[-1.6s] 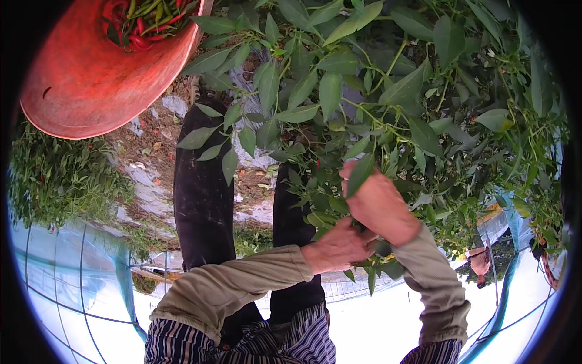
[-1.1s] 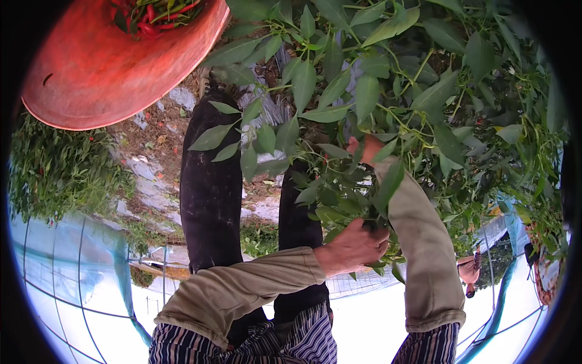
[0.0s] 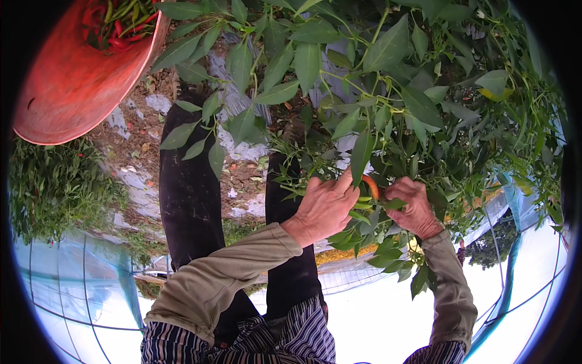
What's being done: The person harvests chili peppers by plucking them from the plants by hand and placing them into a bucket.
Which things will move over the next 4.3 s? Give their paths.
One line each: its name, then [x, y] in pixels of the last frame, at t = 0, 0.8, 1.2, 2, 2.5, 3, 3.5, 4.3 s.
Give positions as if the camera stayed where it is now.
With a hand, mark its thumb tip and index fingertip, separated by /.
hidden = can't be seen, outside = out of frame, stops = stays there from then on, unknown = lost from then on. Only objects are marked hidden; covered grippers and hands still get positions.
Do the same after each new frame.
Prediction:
bunch of green and red chilies: [362, 196] [339, 210] [308, 163] [291, 144] [296, 140] [298, 135] [296, 132] [275, 122]
left hand: [342, 217]/[346, 198] [347, 192]/[348, 199] [324, 162]/[323, 162] [317, 141]/[313, 140] [321, 142]/[317, 144] [327, 141]/[318, 139] [323, 135]/[317, 136] [303, 119]/[300, 123]
right hand: [387, 210]/[389, 201] [363, 189]/[366, 181] [339, 177]/[337, 165] [355, 85]/[366, 77] [347, 159]/[347, 142] [346, 154]/[347, 136] [396, 59]/[401, 55] [440, 95]/[428, 72]

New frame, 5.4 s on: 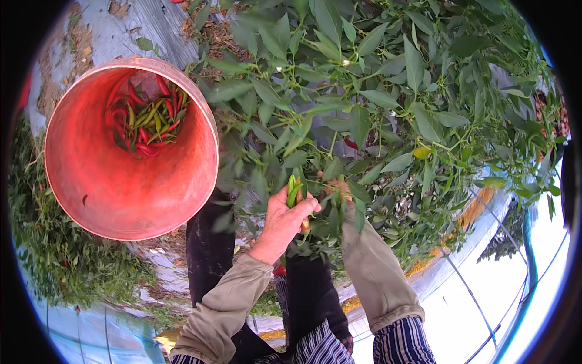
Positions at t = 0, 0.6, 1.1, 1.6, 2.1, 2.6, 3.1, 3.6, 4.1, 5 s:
bunch of green and red chilies: [295, 197] [187, 248] hidden hidden hidden hidden hidden hidden hidden hidden
red chili pepper: [350, 143] [350, 143] [350, 143] [350, 143] [350, 143] [349, 184] [345, 233] [376, 226] [404, 218] [399, 239]
left hand: [312, 200]/[310, 200] [180, 234]/[175, 218] [177, 221]/[155, 206] [365, 259]/[358, 230] [356, 268]/[366, 241] [348, 268]/[360, 245] [344, 263]/[350, 237] [342, 262]/[348, 238] [339, 263]/[345, 237] [361, 260]/[359, 241]
right hand: [314, 194]/[323, 177] [328, 221]/[322, 210] [371, 235]/[364, 230] [366, 242]/[358, 234] [369, 264]/[365, 249] [361, 151]/[365, 148] [354, 238]/[359, 235] [402, 136]/[397, 133] [392, 218]/[384, 213] [355, 241]/[352, 224]

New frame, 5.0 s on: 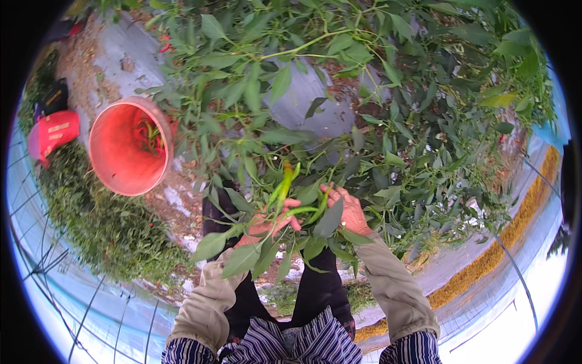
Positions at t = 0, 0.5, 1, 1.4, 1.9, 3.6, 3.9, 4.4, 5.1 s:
red chili pepper: [397, 216] [399, 236] [320, 289] [345, 315] [309, 268] [293, 201] [292, 195] [291, 187] [329, 242]
left hand: [290, 219]/[298, 201] [306, 241]/[311, 229] [303, 241]/[310, 227] [311, 242]/[311, 224] [321, 268]/[325, 244] [269, 251]/[277, 238] [273, 215]/[268, 206] [285, 203]/[289, 201] [278, 222]/[282, 223]
right hand: [330, 213]/[322, 193] [388, 233]/[391, 215] [332, 275]/[339, 275] [311, 322]/[311, 317] [322, 271]/[328, 259] [284, 222]/[284, 221] [284, 225]/[285, 222] [299, 221]/[301, 216] [318, 258]/[322, 256]

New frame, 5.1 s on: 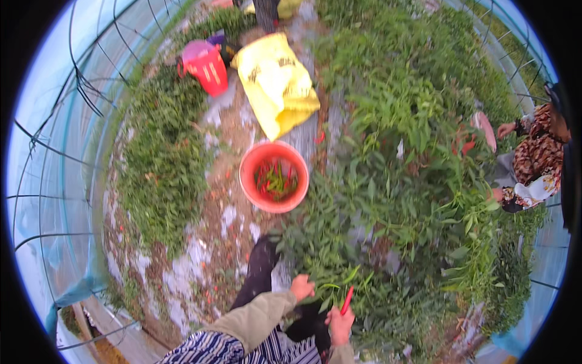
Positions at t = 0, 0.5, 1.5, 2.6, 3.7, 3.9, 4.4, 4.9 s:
red plastic bucket: [274, 177] [274, 177] [279, 179] [327, 109] [324, 122] stops
red chili pepper: [346, 300] [271, 183] hidden hidden hidden hidden hidden hidden
left hand: [313, 284]/[312, 287] [311, 282]/[317, 273] [254, 189]/[251, 190] [299, 125]/[299, 128] [317, 194]/[319, 192] [322, 197]/[325, 196] [344, 216]/[347, 216] [366, 237]/[371, 232]
right hand: [333, 306]/[334, 308] [288, 227]/[301, 220] [311, 238]/[310, 240] [326, 230]/[324, 231] [341, 255]/[345, 255] [353, 250]/[354, 252] [358, 239]/[359, 239] [355, 224]/[361, 222]

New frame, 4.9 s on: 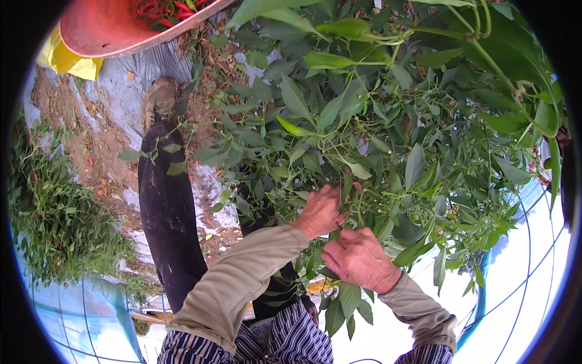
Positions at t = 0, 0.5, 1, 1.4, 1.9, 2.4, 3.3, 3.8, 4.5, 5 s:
left hand: [339, 215]/[343, 196] [294, 231]/[293, 235] [254, 142]/[261, 149] [247, 134]/[246, 137] [228, 119]/[230, 120] [290, 149]/[298, 137] [267, 264]/[264, 258] [308, 154]/[321, 147] [300, 167]/[300, 169] [242, 144]/[242, 139]
right hand: [328, 257]/[338, 257] [305, 250]/[308, 250] [379, 132]/[380, 121] [284, 61]/[290, 51] [340, 216]/[327, 201] [355, 232]/[351, 222] [359, 233]/[353, 222] [367, 221]/[360, 220] [365, 218]/[358, 217] [354, 227]/[350, 220]

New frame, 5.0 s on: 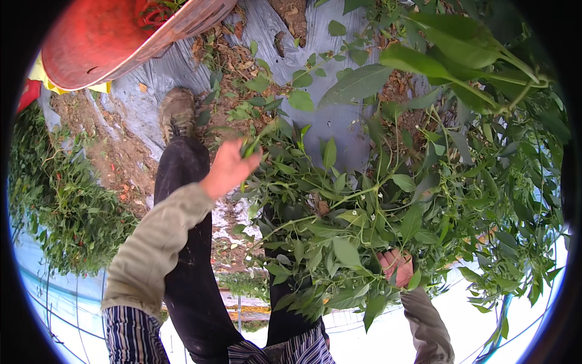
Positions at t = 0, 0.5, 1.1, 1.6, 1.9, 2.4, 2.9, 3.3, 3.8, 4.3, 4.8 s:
bunch of green chilies: [250, 150] [247, 156] [263, 302] [240, 306] [259, 327] [306, 345] [337, 351] [349, 342] [316, 324] [340, 350] [321, 343]
left hand: [263, 166]/[264, 158] [276, 170]/[276, 171] [270, 306]/[270, 301] [241, 289]/[255, 281] [254, 308]/[268, 286] [320, 351]/[318, 331] [359, 332]/[361, 324] [361, 256]/[369, 258] [351, 252]/[356, 258] [310, 266]/[303, 216] [318, 300]/[315, 291]
right hand: [384, 258]/[381, 251] [379, 266]/[376, 255] [390, 249]/[380, 247] [340, 257]/[334, 236] [281, 331]/[297, 298] [283, 353]/[303, 311] [321, 355]/[319, 349] [339, 344]/[339, 335] [305, 329]/[304, 319] [330, 350]/[327, 347] [307, 348]/[301, 341]

